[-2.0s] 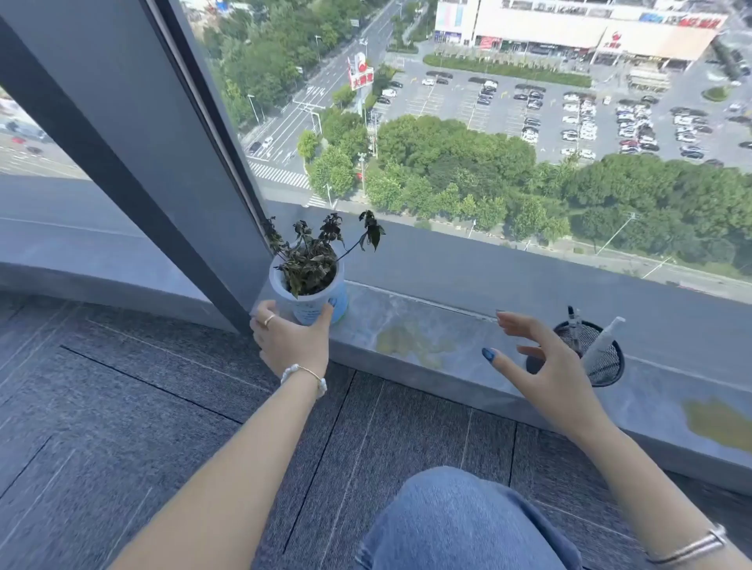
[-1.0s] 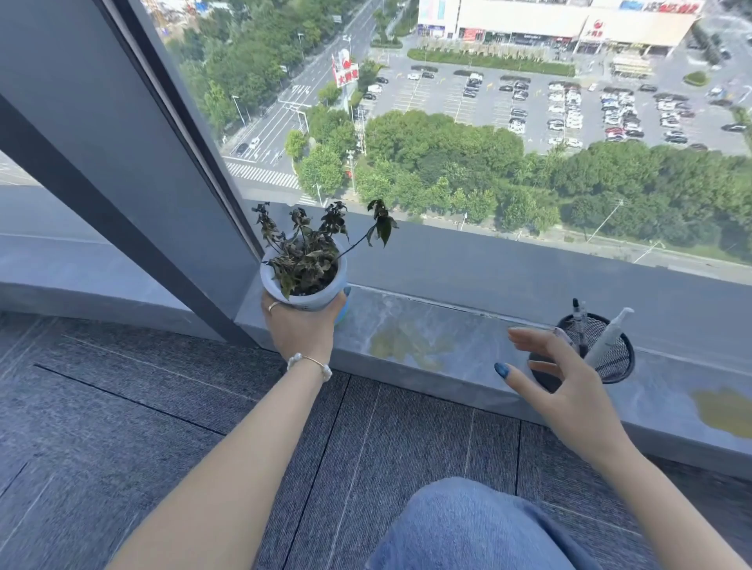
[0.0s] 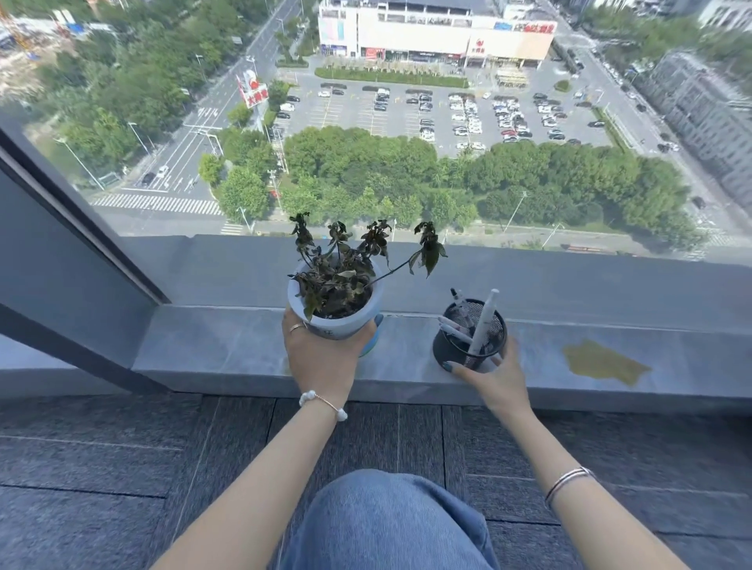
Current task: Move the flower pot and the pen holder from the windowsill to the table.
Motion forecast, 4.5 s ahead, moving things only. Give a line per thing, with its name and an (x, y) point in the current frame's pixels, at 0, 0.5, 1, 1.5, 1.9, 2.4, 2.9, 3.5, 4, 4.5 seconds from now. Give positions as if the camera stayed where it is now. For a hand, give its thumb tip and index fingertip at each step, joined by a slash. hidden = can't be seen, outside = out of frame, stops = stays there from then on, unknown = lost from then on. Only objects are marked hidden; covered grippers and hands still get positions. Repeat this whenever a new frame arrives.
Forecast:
white and blue flower pot with wilted plant: (337, 304) (345, 304) (314, 140) hidden hidden hidden hidden hidden hidden hidden
black mesh pen holder with pens: (469, 336) (475, 333) (573, 143) hidden hidden hidden hidden hidden hidden hidden
left hand: (377, 320)/(316, 289) (387, 323)/(327, 287) (382, 149)/(279, 71) unknown
right hand: (449, 367)/(486, 323) (451, 352)/(489, 319) (517, 197)/(609, 123) unknown

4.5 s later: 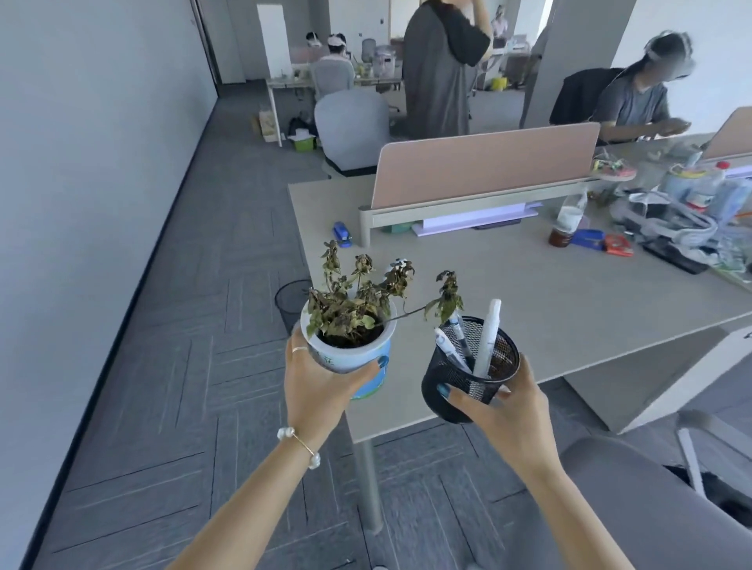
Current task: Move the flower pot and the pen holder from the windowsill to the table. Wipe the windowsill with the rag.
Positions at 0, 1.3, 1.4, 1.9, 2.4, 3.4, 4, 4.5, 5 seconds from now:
white and blue flower pot with wilted plant: (349, 340) (362, 300) (362, 299) (363, 303) (339, 268) hidden hidden hidden hidden
black mesh pen holder with pens: (470, 369) (404, 342) (403, 342) (399, 342) (386, 323) hidden hidden hidden hidden
left hand: (381, 363)/(331, 311) (358, 320)/(359, 292) (358, 318)/(360, 293) (360, 327)/(363, 293) (327, 260)/(340, 231) unknown
right hand: (444, 395)/(481, 353) (386, 356)/(426, 354) (384, 355)/(425, 353) (378, 356)/(423, 350) (386, 341)/(447, 325) unknown

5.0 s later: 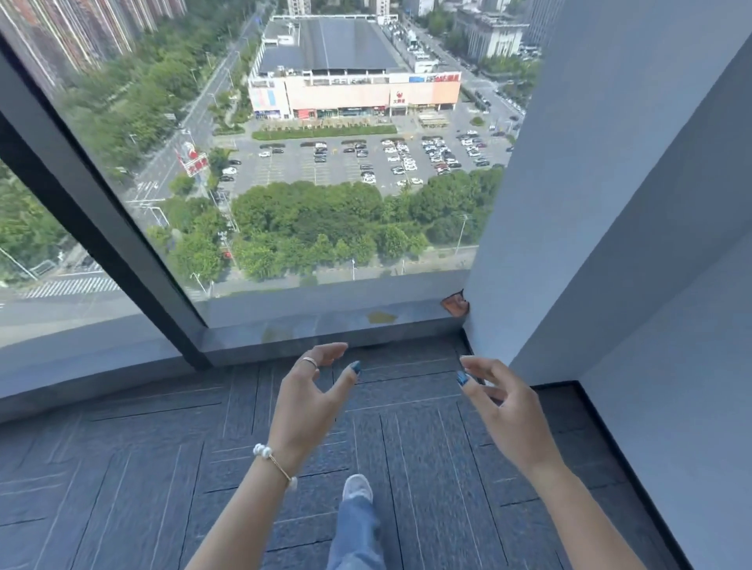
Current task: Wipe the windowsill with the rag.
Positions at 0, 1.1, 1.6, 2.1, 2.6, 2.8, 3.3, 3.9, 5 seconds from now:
pink rag with dark trim: (455, 304) (455, 304) (455, 304) (456, 301) (437, 303) (424, 305) (399, 311) (384, 311) (361, 316)
left hand: (359, 366)/(352, 346) (406, 268)/(403, 264) (390, 284)/(388, 282) (376, 286)/(374, 286) (368, 292)/(365, 293) (366, 295)/(362, 296) (349, 307)/(345, 307) (336, 329)/(328, 315) (325, 333)/(321, 321)
right hand: (459, 380)/(456, 362) (433, 274)/(432, 270) (442, 304)/(444, 299) (452, 305)/(453, 306) (433, 306)/(433, 307) (420, 308)/(421, 310) (393, 311)/(393, 313) (378, 311)/(379, 313) (356, 316)/(357, 317)

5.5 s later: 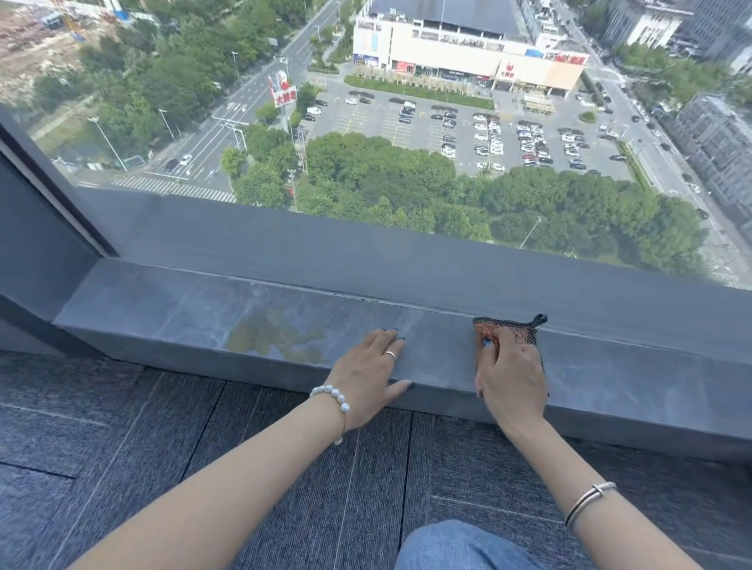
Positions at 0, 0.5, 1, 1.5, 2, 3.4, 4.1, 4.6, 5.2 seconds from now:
pink rag with dark trim: (509, 351) (456, 341) (389, 329) (324, 325) (257, 319) (313, 342) (400, 347) (466, 351) (552, 361)
left hand: (414, 373)/(405, 326) (364, 351)/(350, 304) (234, 355)/(205, 284) (217, 360)/(206, 292) (186, 377)/(183, 296) (250, 360)/(228, 291) (343, 369)/(327, 300) (381, 374)/(360, 306) (466, 378)/(435, 309)
right hand: (494, 342)/(489, 344) (443, 332)/(444, 334) (373, 323)/(377, 325) (308, 319)/(314, 321) (238, 322)/(240, 317) (319, 381)/(298, 375) (407, 388)/(381, 376) (469, 389)/(446, 377) (553, 399)/(531, 385)

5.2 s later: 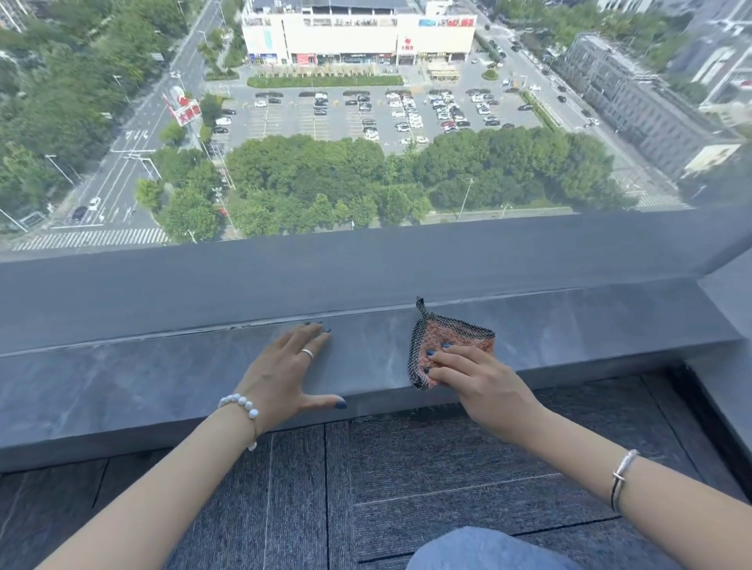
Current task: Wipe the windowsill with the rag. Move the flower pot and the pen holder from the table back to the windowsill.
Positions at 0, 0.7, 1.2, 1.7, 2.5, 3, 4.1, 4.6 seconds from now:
pink rag with dark trim: (449, 346) (499, 317) (468, 288) (438, 288) (438, 293) (454, 257) hidden hidden
left hand: (350, 399)/(327, 325) (375, 374)/(368, 303) (359, 351)/(339, 296) (353, 349)/(331, 301) (363, 335)/(341, 296) (353, 223)/(337, 207) unknown
right hand: (457, 382)/(436, 374) (499, 344)/(483, 341) (469, 295)/(450, 299) (458, 257)/(443, 255) (450, 320)/(443, 295) (462, 243)/(444, 235) unknown

